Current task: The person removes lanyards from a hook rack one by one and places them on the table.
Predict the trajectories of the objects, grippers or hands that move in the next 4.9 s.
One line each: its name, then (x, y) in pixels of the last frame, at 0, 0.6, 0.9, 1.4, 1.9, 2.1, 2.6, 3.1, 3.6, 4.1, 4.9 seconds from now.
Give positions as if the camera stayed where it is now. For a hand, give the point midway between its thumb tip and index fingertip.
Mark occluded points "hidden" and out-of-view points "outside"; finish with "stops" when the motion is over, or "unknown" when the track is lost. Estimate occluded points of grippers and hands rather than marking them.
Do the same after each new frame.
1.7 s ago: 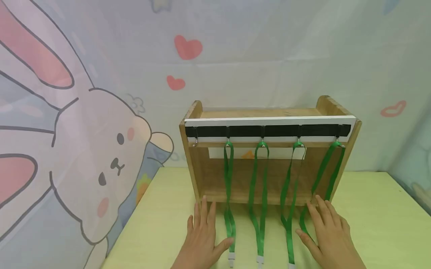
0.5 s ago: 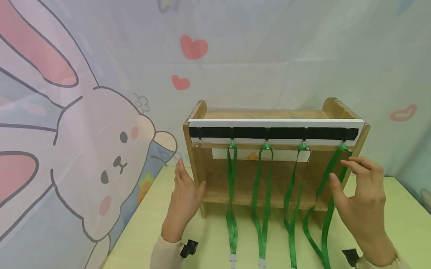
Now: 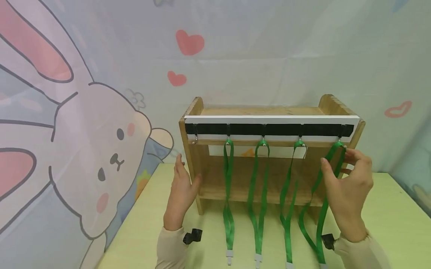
green lanyard: (321, 204) (320, 204) (323, 206) (327, 212) (321, 215) (318, 219) (315, 228) (317, 238) (316, 238) (314, 240) (310, 240)
right hand: (327, 153) (324, 155) (330, 152) (333, 167) (322, 180) (316, 185) (310, 200) (316, 213) (304, 216) (301, 220) (302, 219)

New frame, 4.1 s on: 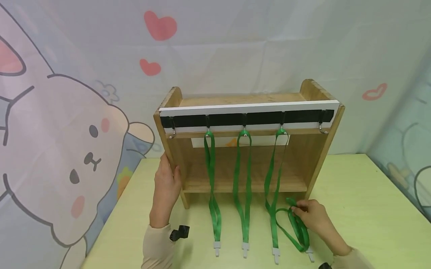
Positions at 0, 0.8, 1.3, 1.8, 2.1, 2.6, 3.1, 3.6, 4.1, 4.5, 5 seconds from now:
green lanyard: (297, 226) (293, 227) (289, 229) stops
green lanyard: (272, 190) (272, 190) (272, 190) (272, 190) (272, 190) (272, 190) (269, 190) (270, 191) (272, 193) (271, 201) (272, 211)
right hand: (286, 206) (286, 205) (289, 190) (290, 168) (289, 161) (281, 149) (269, 144) (271, 144) (271, 146) (269, 160) (272, 175)

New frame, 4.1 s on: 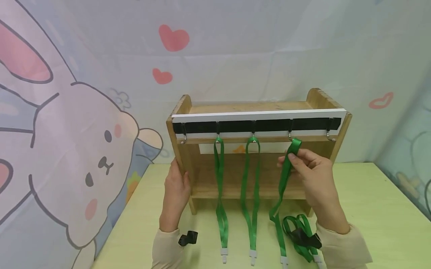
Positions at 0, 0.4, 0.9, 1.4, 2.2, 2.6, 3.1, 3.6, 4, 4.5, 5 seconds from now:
green lanyard: (280, 200) (279, 208) (281, 217) (281, 226) (276, 239) (274, 242) (271, 246) stops
right hand: (279, 152) (278, 166) (280, 181) (275, 197) (266, 214) (267, 223) (269, 228) (276, 214) (278, 202) (270, 177) (264, 158)

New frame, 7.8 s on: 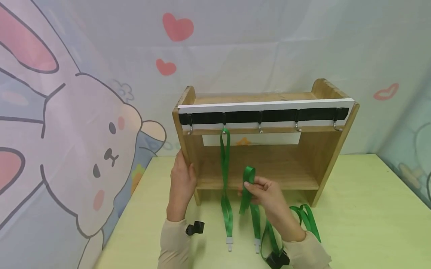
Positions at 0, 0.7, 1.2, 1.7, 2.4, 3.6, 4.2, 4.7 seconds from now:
green lanyard: (249, 205) (249, 217) (249, 221) (249, 223) (248, 223) (239, 224) stops
right hand: (240, 181) (240, 200) (241, 207) (241, 206) (248, 201) (241, 161) (231, 152) (216, 148)

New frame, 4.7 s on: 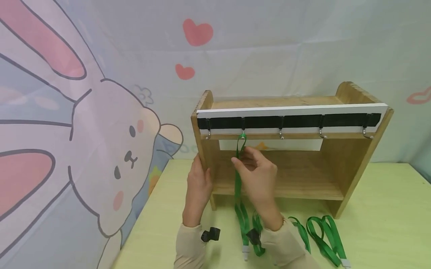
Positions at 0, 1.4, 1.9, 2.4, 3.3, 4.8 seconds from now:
green lanyard: (238, 193) (240, 202) (241, 212) (242, 219) (238, 227) (238, 230)
right hand: (234, 153) (239, 164) (237, 178) (237, 191) (234, 207) (238, 208)

